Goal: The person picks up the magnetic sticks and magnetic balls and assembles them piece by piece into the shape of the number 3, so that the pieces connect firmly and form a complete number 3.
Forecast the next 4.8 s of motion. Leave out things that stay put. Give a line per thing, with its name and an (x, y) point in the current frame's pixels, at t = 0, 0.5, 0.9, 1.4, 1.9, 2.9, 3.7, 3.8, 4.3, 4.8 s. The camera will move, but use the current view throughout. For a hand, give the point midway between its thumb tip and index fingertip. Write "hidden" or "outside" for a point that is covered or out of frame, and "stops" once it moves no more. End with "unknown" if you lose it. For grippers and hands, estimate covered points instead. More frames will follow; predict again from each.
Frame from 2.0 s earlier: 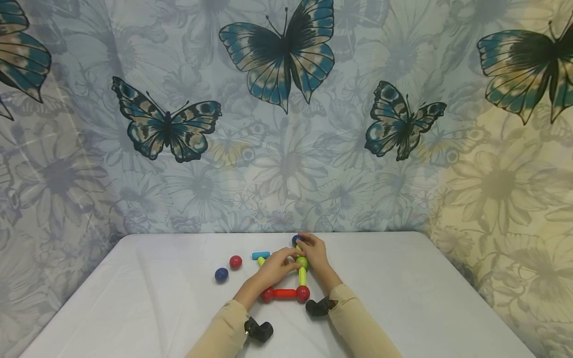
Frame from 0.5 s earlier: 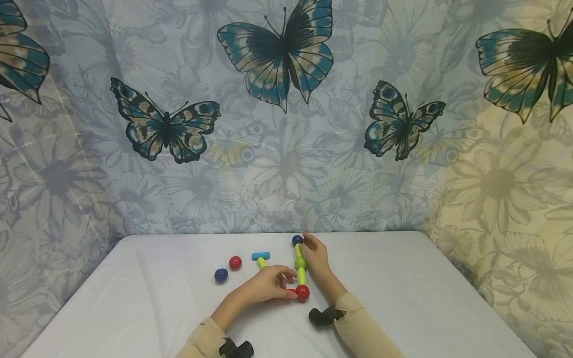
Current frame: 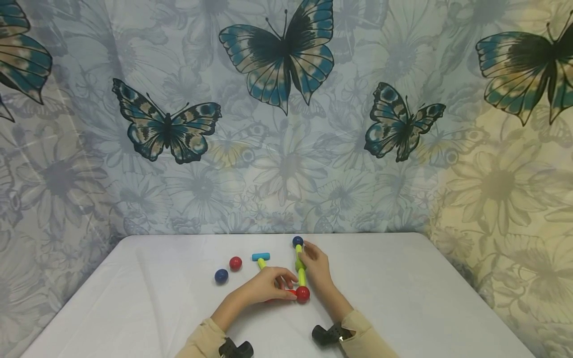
yellow-green magnetic stick: (262, 265) (262, 265) (262, 265) (262, 265) (264, 266) (267, 270) (274, 251) (275, 249) (278, 244) (282, 243)
left hand: (304, 291) (303, 289) (287, 266) (270, 257) (276, 268) (274, 272) (280, 253) (281, 251) (285, 246) (287, 245)

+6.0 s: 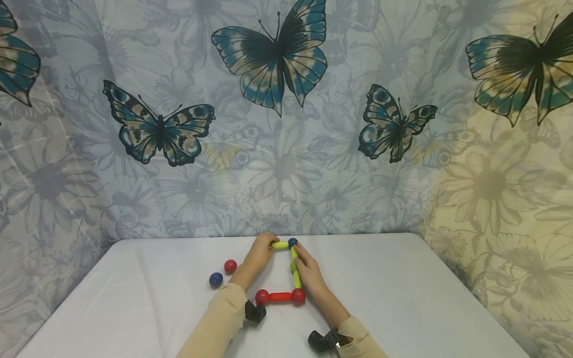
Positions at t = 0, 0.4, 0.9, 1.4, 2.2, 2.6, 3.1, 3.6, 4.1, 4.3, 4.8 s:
red magnetic ball: (230, 266) (230, 266) (230, 266) (230, 266) (231, 266) (231, 265) (236, 254) (246, 246) (257, 246) (260, 246) (265, 248)
left hand: (284, 246) (282, 245) (275, 245) (262, 251) (244, 264) (241, 267) (245, 255) (254, 247) (266, 246) (270, 247) (275, 248)

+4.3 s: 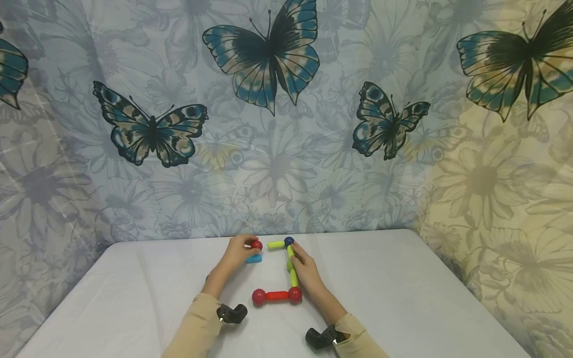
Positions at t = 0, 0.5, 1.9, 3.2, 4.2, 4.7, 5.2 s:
light blue magnetic stick: (254, 260) (254, 260) (254, 260) (255, 258) (269, 264) (273, 266) (278, 265)
left hand: (266, 246) (271, 247) (267, 247) (264, 258) (280, 265) (284, 266) (288, 266)

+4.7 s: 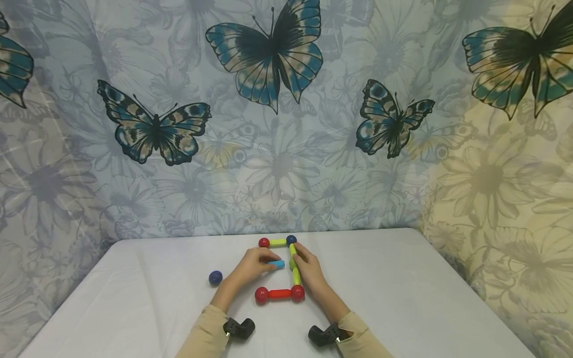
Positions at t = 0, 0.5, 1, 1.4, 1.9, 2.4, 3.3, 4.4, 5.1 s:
dark blue magnetic ball: (216, 277) (216, 277) (216, 277) (216, 277) (216, 277) (216, 277) (216, 276) (228, 269) (244, 263)
left hand: (287, 265) (291, 264) (291, 264) (290, 263) (277, 256) (254, 260) (230, 275) (239, 270) (254, 263)

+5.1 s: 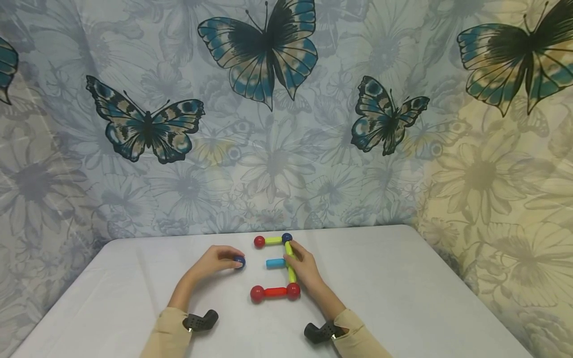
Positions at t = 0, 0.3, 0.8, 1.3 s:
dark blue magnetic ball: (239, 262) (245, 261) (253, 260) (256, 262)
left hand: (249, 261) (256, 260) (263, 260) (267, 262)

